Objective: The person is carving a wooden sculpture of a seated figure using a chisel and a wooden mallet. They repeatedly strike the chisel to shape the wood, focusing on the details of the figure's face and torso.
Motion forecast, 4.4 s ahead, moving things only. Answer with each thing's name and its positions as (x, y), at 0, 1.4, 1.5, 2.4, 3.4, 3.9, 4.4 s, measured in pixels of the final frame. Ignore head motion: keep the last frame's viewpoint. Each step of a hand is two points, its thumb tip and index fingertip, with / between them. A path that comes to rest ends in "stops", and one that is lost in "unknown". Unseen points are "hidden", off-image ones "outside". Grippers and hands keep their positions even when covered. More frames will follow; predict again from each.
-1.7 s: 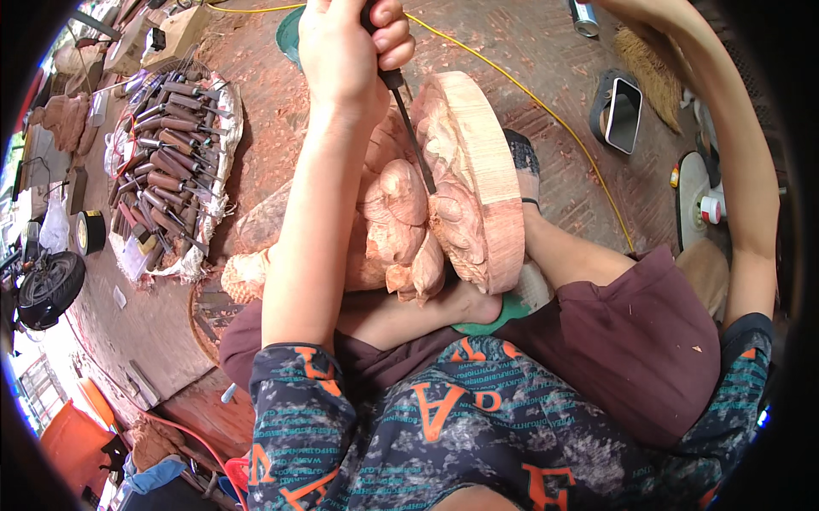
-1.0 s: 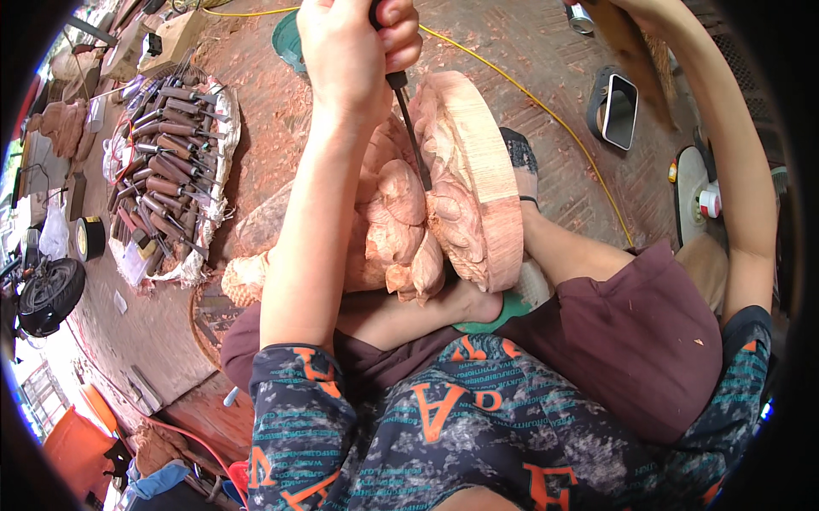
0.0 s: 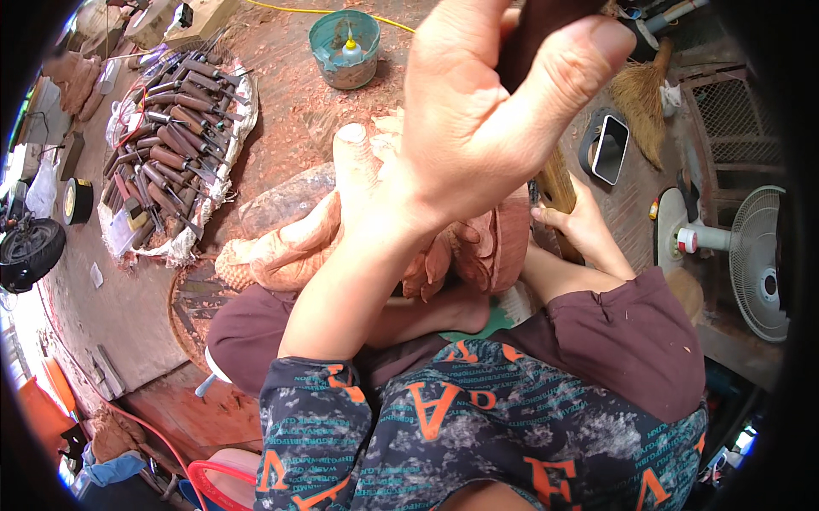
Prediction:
dark-handled carving chisel: (537, 32) (459, 79) (452, 80) (482, 89) (468, 81) (472, 90) (492, 104)
long flat wooden mallet: (557, 189) (568, 179) (584, 153) hidden (666, 151) (664, 148) hidden
left hand: (581, 85)/(578, 34) outside outside outside outside outside outside/(536, 2)
right hand: (530, 214)/(531, 167) (553, 224)/(560, 176) (566, 188)/(572, 146) (620, 43)/outside (608, 39)/(608, 20) (614, 25)/(619, 17) (628, 51)/(616, 11)

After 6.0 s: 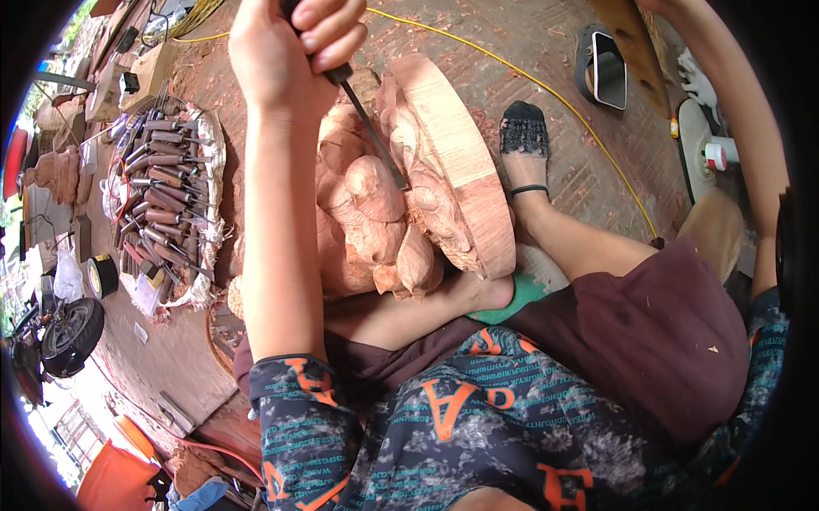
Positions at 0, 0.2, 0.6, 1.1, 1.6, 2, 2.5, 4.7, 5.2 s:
dark-handled carving chisel: (339, 74) (354, 80) (344, 80) (371, 89) (378, 115) (344, 88) (348, 86) (366, 110) (359, 106)
long flat wooden mallet: (633, 49) (626, 55) (627, 61) (637, 63) (647, 65) (654, 67) (635, 53) (631, 51) (603, 63)
left hand: outside outside outside/(300, 24) outside outside outside outside outside outside

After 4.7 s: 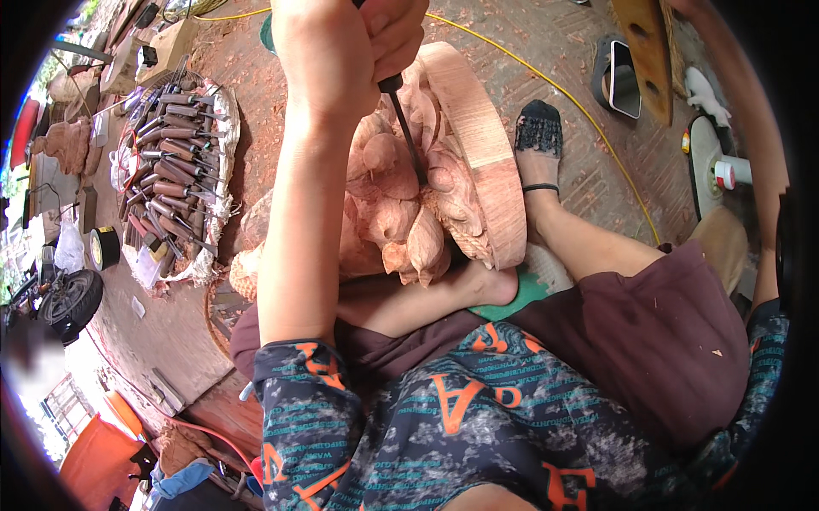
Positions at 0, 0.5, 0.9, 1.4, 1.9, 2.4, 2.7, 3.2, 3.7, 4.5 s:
dark-handled carving chisel: (390, 84) (382, 82) (382, 105) (285, 162) (313, 152) (378, 131) (379, 83) (387, 104) (375, 100) (368, 93)
long flat wooden mallet: (646, 54) (619, 64) (600, 71) (581, 79) (565, 97) (565, 94) (671, 95) (672, 62) (674, 73) (679, 93)
left hand: outside outside outside (151, 177)/(246, 70) (170, 100)/(188, 57) outside outside outside outside outside

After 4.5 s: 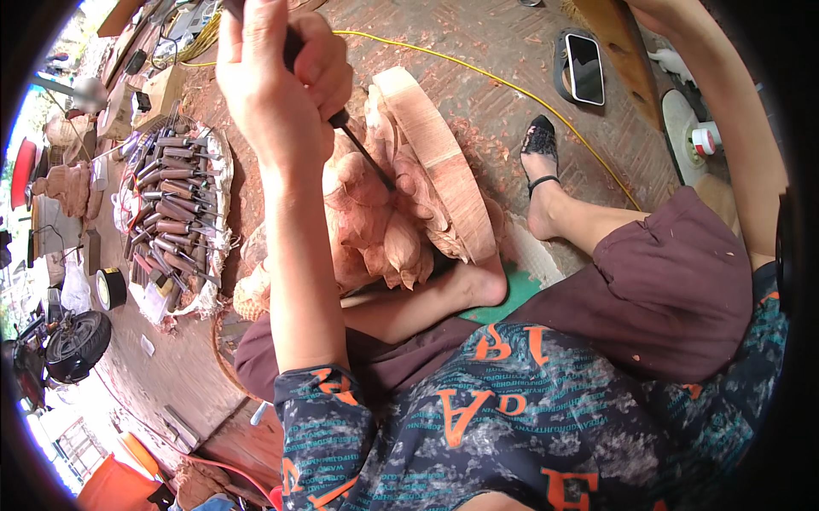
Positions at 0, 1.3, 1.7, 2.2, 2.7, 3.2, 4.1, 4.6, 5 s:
dark-handled carving chisel: (338, 118) (307, 107) (157, 271) (359, 401) (472, 299) (317, 434) (262, 375) (306, 285) (376, 339)
long flat wooden mallet: (627, 57) (506, 210) (553, 242) (562, 225) (574, 225) (577, 222) (580, 220) (574, 216) (574, 225)
left hand: (245, 1)/outside (206, 51)/(331, 19) (75, 406)/(66, 157) (439, 463)/(378, 412) (545, 348)/(543, 364) (340, 470)/(298, 375) (240, 356)/(279, 284) (189, 301)/(246, 289) (441, 408)/(404, 394)
right hand: outside (574, 235)/(525, 198) (576, 245)/(533, 236) (582, 234)/(541, 226) (588, 236)/(555, 221) (588, 233)/(560, 221) (585, 235)/(559, 220) (585, 232)/(553, 216) (594, 236)/(552, 223)

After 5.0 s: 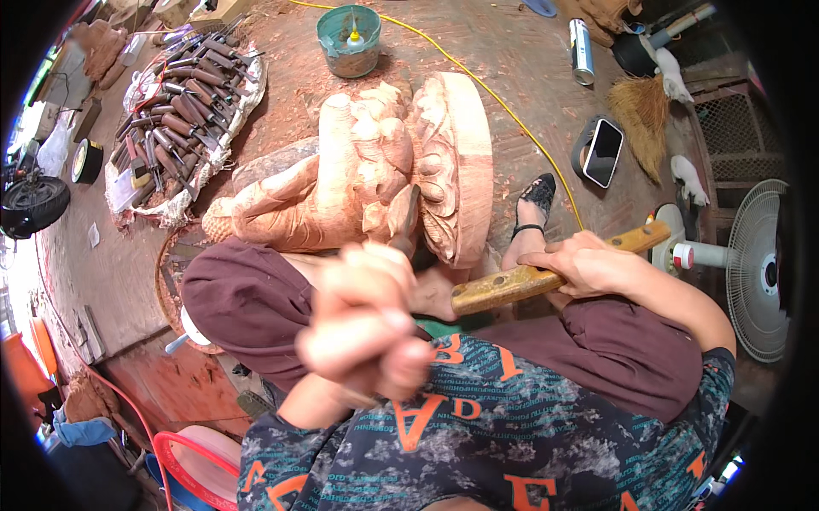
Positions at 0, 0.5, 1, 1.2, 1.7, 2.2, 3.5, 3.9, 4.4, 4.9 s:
dark-handled carving chisel: (402, 249) (427, 281) (428, 277) (424, 275) (427, 273) (432, 277) (430, 273) (420, 266) (422, 266) (425, 255)
long flat wooden mallet: (550, 273) (586, 400) (563, 394) (565, 371) (573, 408) (569, 403) (581, 367) (577, 382) (570, 380) (568, 348)
left hand: (436, 348)/(408, 317) (479, 372)/(466, 337) (476, 354)/(462, 328) (478, 349)/(465, 325) (490, 361)/(484, 343) (488, 339)/(480, 321) (483, 339)/(477, 320) (474, 336)/(466, 314) (466, 337)/(464, 316) (465, 318)/(462, 299)
right hand: (564, 290)/(532, 265) (609, 347)/(598, 355) (617, 322)/(580, 361) (619, 312)/(580, 343) (621, 315)/(588, 353) (592, 329)/(564, 364) (608, 317)/(590, 336) (598, 329)/(581, 343) (603, 313)/(572, 352) (602, 313)/(586, 318)

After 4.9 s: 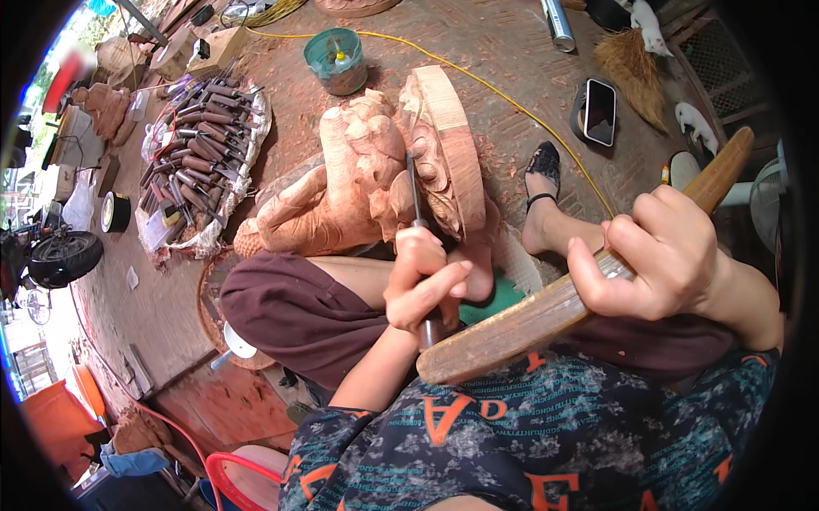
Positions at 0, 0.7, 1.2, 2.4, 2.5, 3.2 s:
dark-handled carving chisel: (421, 230) (379, 100) (397, 82) (403, 90) (400, 92) (390, 99)
long flat wooden mallet: (576, 294) (573, 35) (622, 45) (617, 55) (615, 54) (589, 40)
left hand: (470, 283)/(463, 265) outside/(364, 9) outside/(382, 13) outside/(395, 11) outside/(389, 16) outside/(363, 25)
right hand: (607, 255)/(583, 257) (571, 94)/(549, 31) outside (538, 1)/outside (536, 6)/outside outside

